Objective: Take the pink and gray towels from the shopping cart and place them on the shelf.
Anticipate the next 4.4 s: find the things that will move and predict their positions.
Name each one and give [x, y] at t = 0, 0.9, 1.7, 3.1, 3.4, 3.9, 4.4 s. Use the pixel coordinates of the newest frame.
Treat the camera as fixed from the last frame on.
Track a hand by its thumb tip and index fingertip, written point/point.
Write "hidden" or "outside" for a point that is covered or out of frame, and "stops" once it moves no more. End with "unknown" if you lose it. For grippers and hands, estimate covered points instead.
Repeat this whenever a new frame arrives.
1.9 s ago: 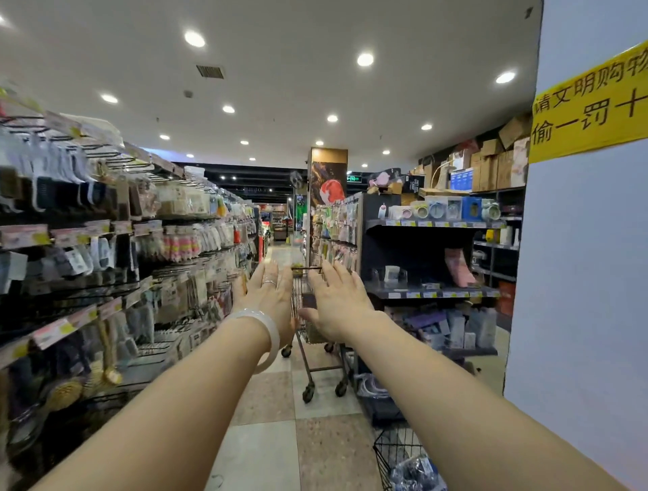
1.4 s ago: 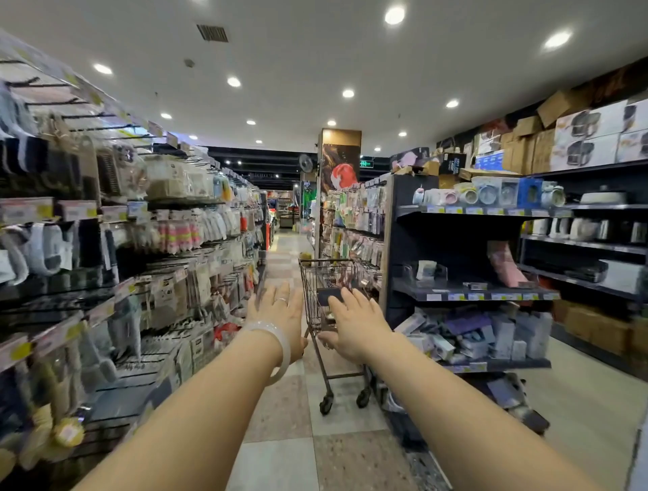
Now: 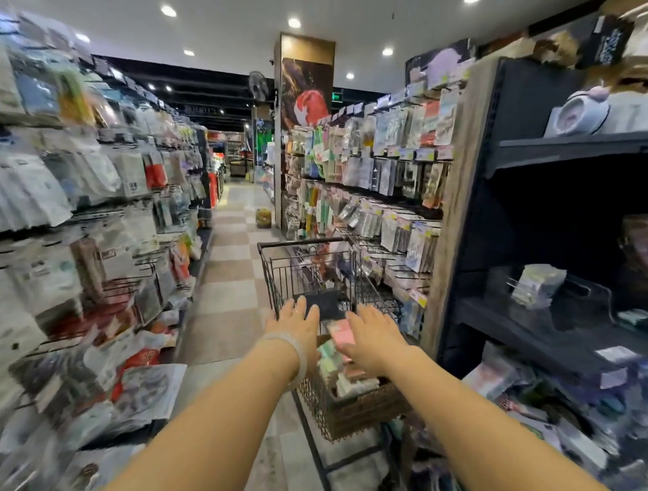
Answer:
pink towel pack: [342, 336] [342, 336] [354, 334] [337, 314] [343, 312] [411, 318] outside
gray towel pack: hidden hidden [364, 312] [373, 318] [383, 310] [475, 336] outside
left hand: [317, 347]/[315, 298] [341, 322]/[334, 312] [344, 329]/[331, 334] [329, 312]/[332, 303] [333, 304]/[336, 302] [399, 313]/[407, 307] [627, 342]/[641, 336]
right hand: [335, 340]/[347, 306] [358, 321]/[364, 318] [358, 327]/[360, 320] [370, 317]/[365, 307] [378, 301]/[379, 292] [475, 321]/[482, 307] outside

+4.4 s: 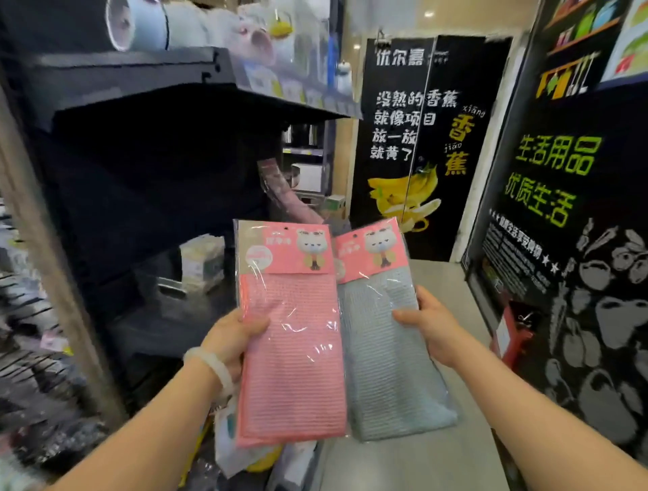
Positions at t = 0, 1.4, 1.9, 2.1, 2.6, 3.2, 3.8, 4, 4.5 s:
pink towel pack: [290, 332] [298, 189] [298, 194] [299, 193] [310, 183] [310, 190] [301, 203] [298, 192] [301, 201]
gray towel pack: [390, 334] [330, 187] [302, 196] [300, 201] [305, 199] hidden hidden hidden hidden
left hand: [272, 321]/[279, 308] [282, 185]/[288, 180] [282, 191]/[283, 187] [284, 189]/[284, 185] [295, 179]/[295, 175] [299, 185]/[295, 185] [286, 202]/[281, 209] [285, 193]/[281, 193] [288, 194]/[272, 191]
right hand: [392, 317]/[389, 293] [334, 179]/[330, 172] [301, 187]/[296, 182] [299, 198]/[300, 195] [305, 198]/[294, 184] [306, 182]/[304, 186] [301, 201]/[302, 200] [298, 191]/[295, 185] [299, 196]/[293, 187]

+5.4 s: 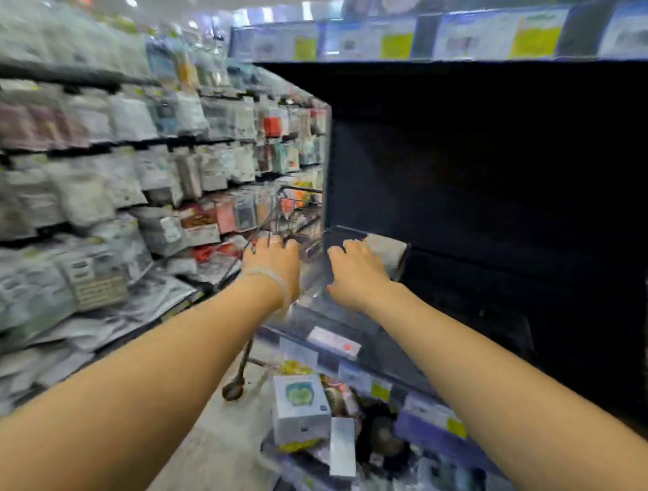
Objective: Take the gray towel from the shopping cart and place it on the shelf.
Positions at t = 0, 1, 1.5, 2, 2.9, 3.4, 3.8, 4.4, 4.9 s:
gray towel pack: hidden [292, 277] [292, 277] [292, 277] [293, 285] [285, 259] [266, 273] [267, 251] [232, 237]
gray towel pack: hidden hidden hidden hidden [275, 284] [275, 284] [292, 275] [285, 245] [212, 213]
left hand: [299, 284]/[289, 245] [125, 273]/[127, 262] [181, 235]/[189, 229] [236, 247]/[244, 243] [275, 265]/[279, 265] [285, 245]/[281, 254] [269, 258]/[272, 258] [263, 241]/[269, 240] [227, 226]/[234, 225]
right hand: [328, 283]/[333, 253] [150, 270]/[158, 258] [200, 245]/[211, 239] [257, 256]/[269, 254] [305, 279]/[311, 283] [295, 253]/[298, 247] [298, 279]/[314, 286] [295, 257]/[299, 252] [246, 233]/[248, 227]

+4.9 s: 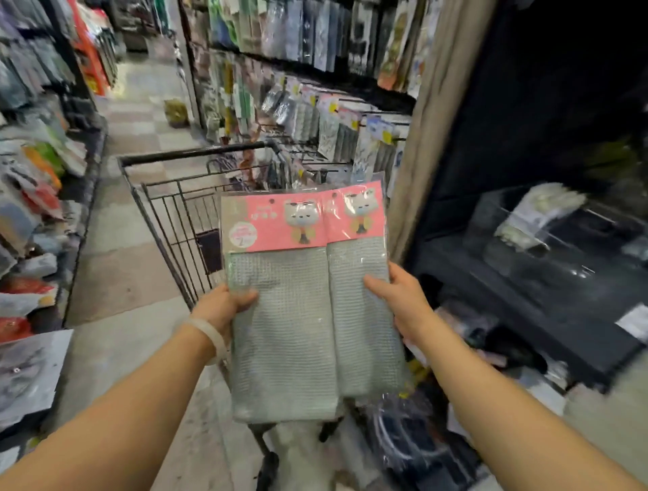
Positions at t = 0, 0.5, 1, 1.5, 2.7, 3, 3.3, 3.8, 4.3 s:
gray towel pack: [281, 306] [603, 354] outside outside outside outside outside outside outside
gray towel pack: [362, 292] outside hidden outside outside outside outside outside hidden
left hand: [257, 295]/[265, 282] [559, 318]/[563, 296] outside outside outside outside outside outside outside/[639, 166]
right hand: [363, 281]/[359, 269] outside outside outside outside outside outside outside outside

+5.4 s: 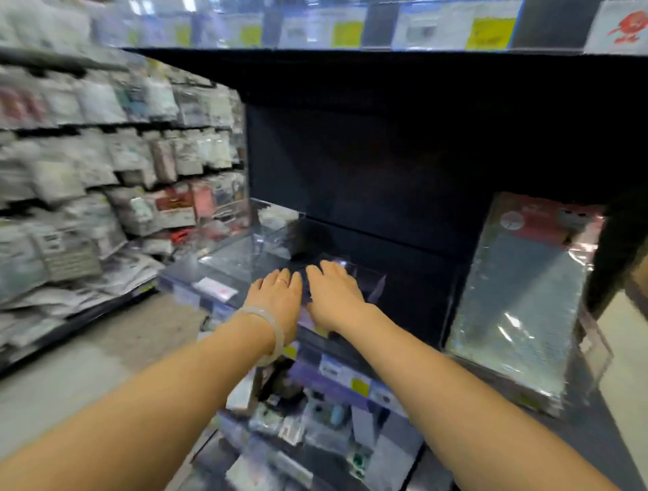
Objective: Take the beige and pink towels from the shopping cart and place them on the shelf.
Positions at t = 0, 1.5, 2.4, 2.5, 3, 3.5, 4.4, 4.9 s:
beige towel pack: hidden [239, 258] [239, 258] [239, 258] [239, 258] [243, 261] [220, 246] [219, 226]
pink towel pack: hidden hidden hidden hidden hidden hidden [243, 265] [240, 231]
left hand: [296, 316]/[297, 265] [48, 257]/[58, 239] [179, 221]/[190, 220] [187, 226]/[197, 226] [215, 240]/[220, 242] [227, 241]/[230, 243] [220, 234]/[224, 234] [211, 218]/[216, 217]
right hand: [308, 301]/[311, 270] [83, 250]/[92, 240] [198, 231]/[209, 229] [205, 235]/[216, 235] [233, 249]/[250, 254] [251, 256]/[252, 254] [250, 261]/[258, 265] [243, 228]/[244, 227]

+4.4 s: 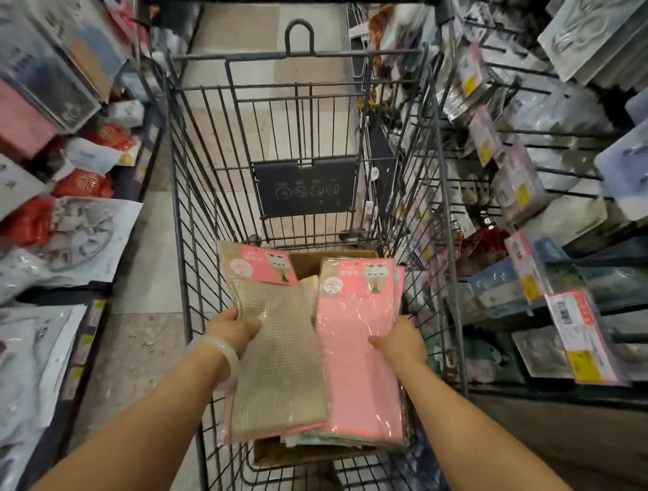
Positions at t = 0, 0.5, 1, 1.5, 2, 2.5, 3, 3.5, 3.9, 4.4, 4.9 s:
beige towel pack: [274, 344] [282, 347] outside hidden hidden hidden hidden hidden hidden hidden hidden
pink towel pack: [358, 349] [385, 345] outside hidden hidden hidden hidden hidden hidden hidden hidden
left hand: [261, 326]/[265, 311] [248, 356]/[263, 340] outside unknown
right hand: [372, 338]/[390, 330] [394, 333]/[387, 320] unknown

